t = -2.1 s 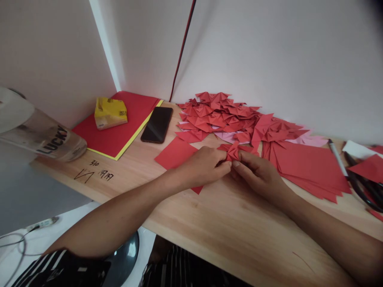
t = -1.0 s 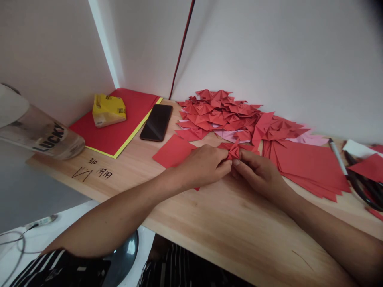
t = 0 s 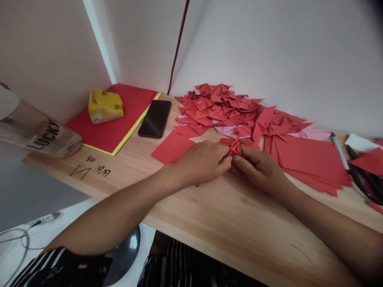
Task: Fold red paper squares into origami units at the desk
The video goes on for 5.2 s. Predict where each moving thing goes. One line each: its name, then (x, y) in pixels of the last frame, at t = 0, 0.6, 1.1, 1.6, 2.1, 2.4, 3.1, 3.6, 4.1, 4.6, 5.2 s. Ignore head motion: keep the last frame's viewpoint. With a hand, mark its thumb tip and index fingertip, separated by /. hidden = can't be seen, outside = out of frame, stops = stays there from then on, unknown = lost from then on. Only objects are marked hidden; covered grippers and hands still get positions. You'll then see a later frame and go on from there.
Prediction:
left hand: (229, 158)/(222, 164) (229, 158)/(222, 164) (228, 158)/(222, 162) (229, 157)/(222, 162) (228, 158)/(223, 162) (228, 159)/(223, 161) (227, 162)/(224, 161) (227, 162)/(225, 160) (227, 162)/(225, 164) (236, 157)/(228, 164) (237, 155)/(227, 165)

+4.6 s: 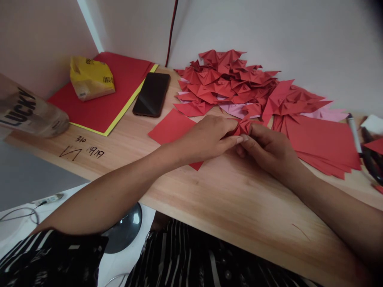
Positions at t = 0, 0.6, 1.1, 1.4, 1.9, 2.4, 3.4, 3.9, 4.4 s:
left hand: (244, 137)/(233, 145) (245, 134)/(233, 145) (241, 134)/(231, 144) (243, 132)/(225, 144) (242, 132)/(224, 143) (243, 134)/(224, 145) (242, 135)/(226, 147) (242, 137)/(228, 148) (243, 143)/(230, 146)

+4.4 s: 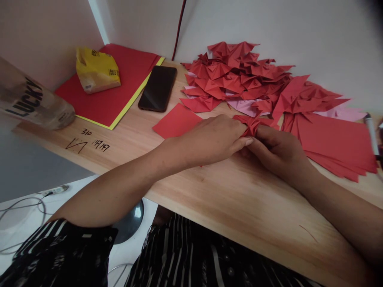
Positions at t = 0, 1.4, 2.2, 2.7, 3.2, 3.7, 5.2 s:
left hand: (252, 140)/(237, 144) (254, 136)/(237, 144) (253, 131)/(240, 142) stops

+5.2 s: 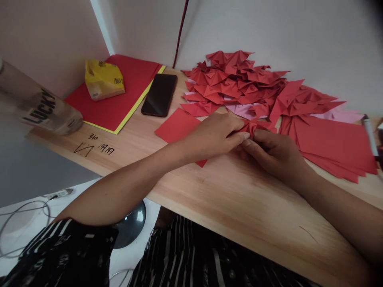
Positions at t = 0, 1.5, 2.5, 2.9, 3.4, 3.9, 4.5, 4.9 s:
right hand: (241, 143)/(246, 156) (243, 142)/(249, 157) (246, 137)/(249, 150) (247, 137)/(249, 147) (244, 137)/(248, 147) (246, 139)/(249, 149) (244, 139)/(248, 150) (243, 138)/(246, 151)

